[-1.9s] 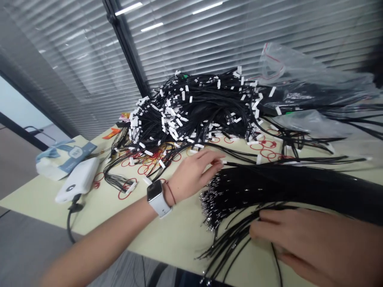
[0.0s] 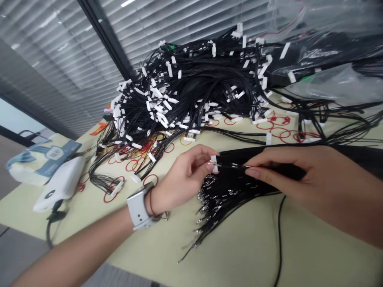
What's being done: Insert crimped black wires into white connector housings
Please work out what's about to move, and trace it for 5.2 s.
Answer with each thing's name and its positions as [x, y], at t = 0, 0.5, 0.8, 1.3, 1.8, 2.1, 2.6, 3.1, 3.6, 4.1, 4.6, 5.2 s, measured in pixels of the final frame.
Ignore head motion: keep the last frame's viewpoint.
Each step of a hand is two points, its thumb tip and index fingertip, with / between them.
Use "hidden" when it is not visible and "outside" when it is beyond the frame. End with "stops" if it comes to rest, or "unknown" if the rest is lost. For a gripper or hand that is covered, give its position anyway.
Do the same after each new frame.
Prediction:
white connector housing with black wires: [214, 164] [213, 163] [214, 164] [213, 162] [213, 164] [214, 164] [213, 165] [213, 165] [213, 166] [214, 167] [213, 166] [218, 171]
left hand: [218, 161]/[220, 159] [218, 159]/[218, 157] [218, 159]/[218, 158] [218, 158]/[217, 155] [219, 160]/[219, 159] [219, 161]/[220, 159] [218, 161]/[220, 159] [217, 162]/[220, 159] [217, 162]/[221, 160] [218, 162]/[220, 160] [217, 162]/[220, 159] [222, 170]/[226, 165]
right hand: [249, 166]/[245, 171] [256, 165]/[259, 165] [257, 166]/[258, 164] [256, 168]/[254, 167] [256, 168]/[254, 169] [255, 167]/[255, 167] [258, 164]/[257, 161] [259, 171]/[254, 168] [260, 173]/[254, 173] [261, 178]/[255, 172] [262, 169]/[258, 167] [248, 171]/[248, 173]

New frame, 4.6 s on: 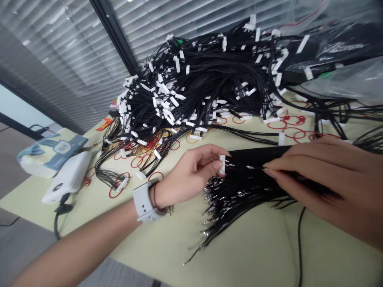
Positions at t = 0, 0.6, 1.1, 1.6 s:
white connector housing with black wires: [222, 165] [228, 170] [230, 174] [233, 177]
left hand: [226, 162]/[229, 159] [232, 170]/[235, 165] [237, 170]/[236, 166] [240, 177]/[240, 172]
right hand: [276, 171]/[273, 168] [260, 172]/[259, 174] [262, 173]/[260, 176] [254, 173]/[250, 169]

